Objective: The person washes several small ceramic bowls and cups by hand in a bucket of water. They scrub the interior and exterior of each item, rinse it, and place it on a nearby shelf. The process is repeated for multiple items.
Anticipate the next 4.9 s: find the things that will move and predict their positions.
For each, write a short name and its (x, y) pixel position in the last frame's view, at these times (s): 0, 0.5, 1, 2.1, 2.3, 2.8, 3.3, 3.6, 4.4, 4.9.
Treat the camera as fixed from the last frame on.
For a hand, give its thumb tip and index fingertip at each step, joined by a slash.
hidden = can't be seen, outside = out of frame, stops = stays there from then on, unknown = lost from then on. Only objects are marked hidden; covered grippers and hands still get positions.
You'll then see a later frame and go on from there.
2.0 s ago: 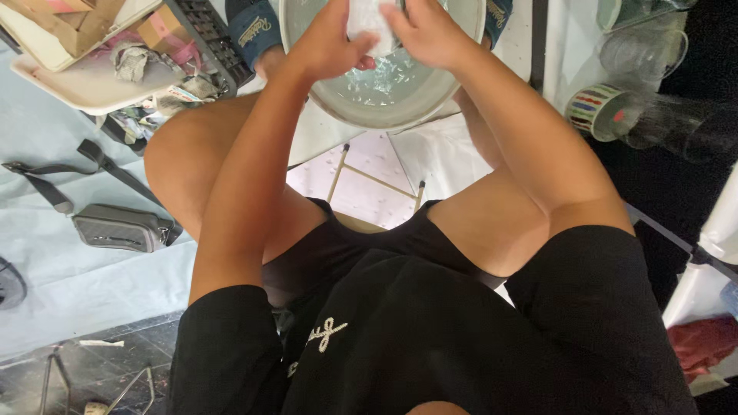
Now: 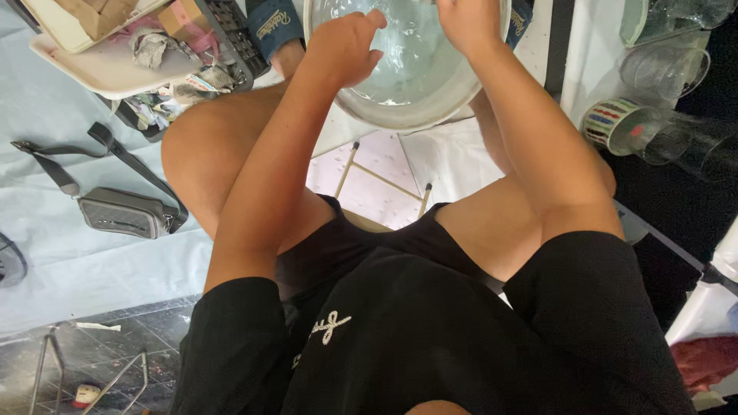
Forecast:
white ceramic mug: hidden hidden (395, 25) (517, 213) (527, 210) (570, 221) stops
left hand: (378, 55)/(378, 24) (378, 59)/(378, 28) (399, 54)/(402, 28) (485, 274)/(519, 278) (480, 282)/(514, 284) (517, 321)/(545, 331) (519, 355)/(544, 364) (512, 350)/(536, 359) (474, 238)/(448, 229) (396, 80)/(384, 100)

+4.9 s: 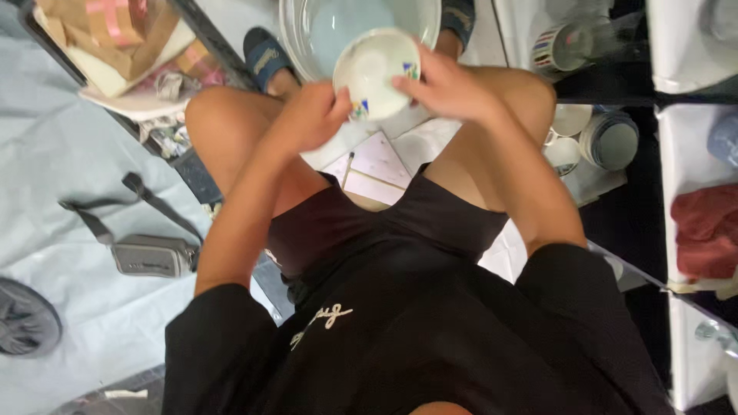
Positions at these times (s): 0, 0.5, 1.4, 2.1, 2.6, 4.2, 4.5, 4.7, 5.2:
pale bowl with blue and green motifs: (377, 74) outside (326, 9) outside outside outside outside outside outside
left hand: (351, 92)/(349, 111) (336, 26)/(311, 29) (342, 24)/(328, 3) (326, 15)/(309, 2) (337, 28)/outside (335, 30)/(320, 16) (344, 41)/(327, 20) (351, 42)/(336, 24) (343, 36)/(340, 21)
right hand: (393, 75)/(387, 44) outside (376, 53)/(376, 49) (359, 14)/(363, 17) (357, 16)/outside unknown

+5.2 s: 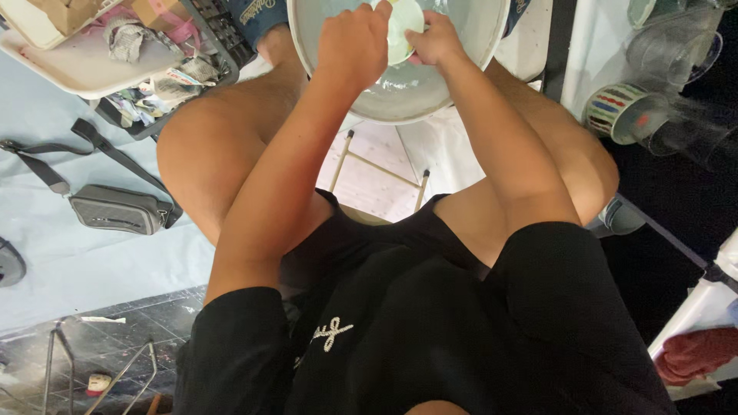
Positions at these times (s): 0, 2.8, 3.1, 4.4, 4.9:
pale bowl with blue and green motifs: (401, 30) (397, 50) (393, 50) (399, 37) hidden
left hand: (379, 38)/(379, 18) (367, 35)/(366, 48) (371, 25)/(364, 25) (389, 31)/(371, 14) unknown
right hand: (406, 32)/(409, 21) (426, 28)/(422, 33) (423, 24)/(419, 33) (424, 20)/(427, 24) unknown

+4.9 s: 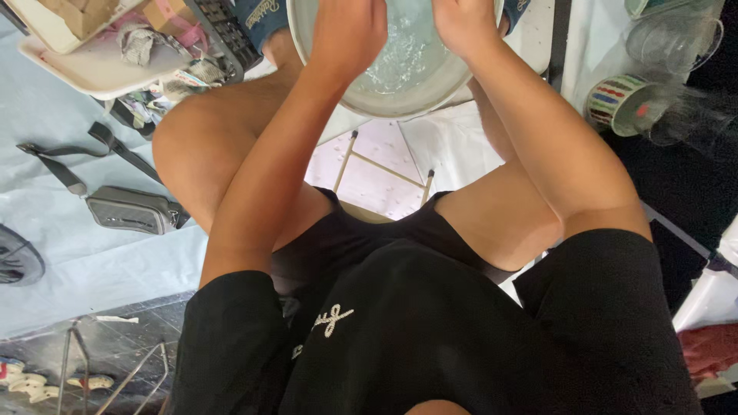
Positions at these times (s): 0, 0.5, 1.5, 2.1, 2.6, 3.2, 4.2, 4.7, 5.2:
pale bowl with blue and green motifs: hidden hidden (398, 12) (387, 24) (382, 24) (386, 16) (387, 13) (384, 16) (384, 22)

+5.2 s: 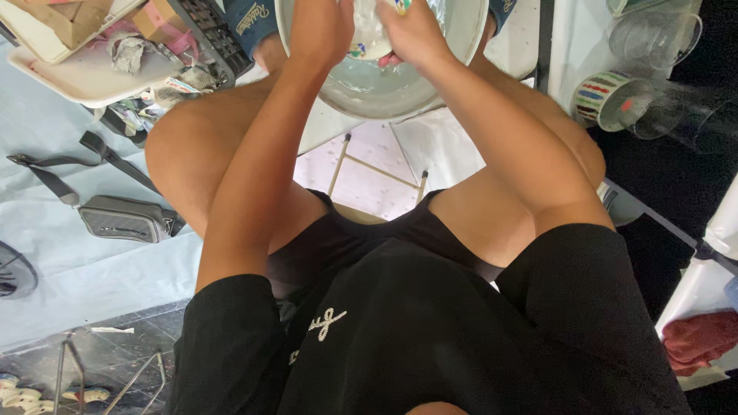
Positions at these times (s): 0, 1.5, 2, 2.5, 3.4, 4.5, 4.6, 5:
pale bowl with blue and green motifs: (370, 29) hidden (388, 7) (364, 13) (305, 81) (313, 79) (316, 54) (329, 81)
left hand: outside (361, 51)/(354, 15) (375, 58)/(374, 35) (351, 6)/outside (350, 22)/(340, 20) (365, 26)/(354, 18) (351, 3)/(343, 2) (342, 7)/(331, 11)

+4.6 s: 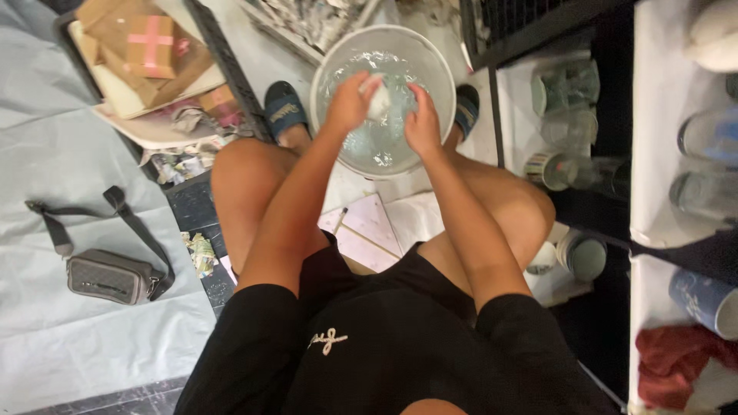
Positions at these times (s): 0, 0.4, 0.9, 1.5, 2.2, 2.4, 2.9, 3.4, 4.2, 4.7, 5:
pale bowl with blue and green motifs: (376, 99) (375, 115) (379, 127) (470, 188) (567, 253) (553, 227) (540, 222) (560, 242) stops
small white cup: hidden hidden (593, 357) (593, 357) (593, 357) (593, 357) (593, 357) (593, 357) (526, 314) outside outside
left hand: (381, 88)/(374, 88) (375, 89)/(366, 92) (377, 109)/(364, 110) (419, 133)/(421, 124) (459, 226)/(482, 232) (469, 241)/(486, 245) (485, 263)/(500, 266) (523, 324)/(537, 330) (507, 352)/(527, 356) (504, 337)/(482, 323) (445, 274)/(415, 273)
right hand: (414, 114)/(411, 85) (405, 118)/(407, 89) (404, 118)/(411, 90) (402, 95)/(391, 106) (522, 238)/(528, 233) (517, 219)/(527, 219) (505, 215)/(512, 212) (520, 285)/(520, 279) (480, 280)/(512, 290) (472, 333)/(511, 297) (436, 299)/(495, 269)

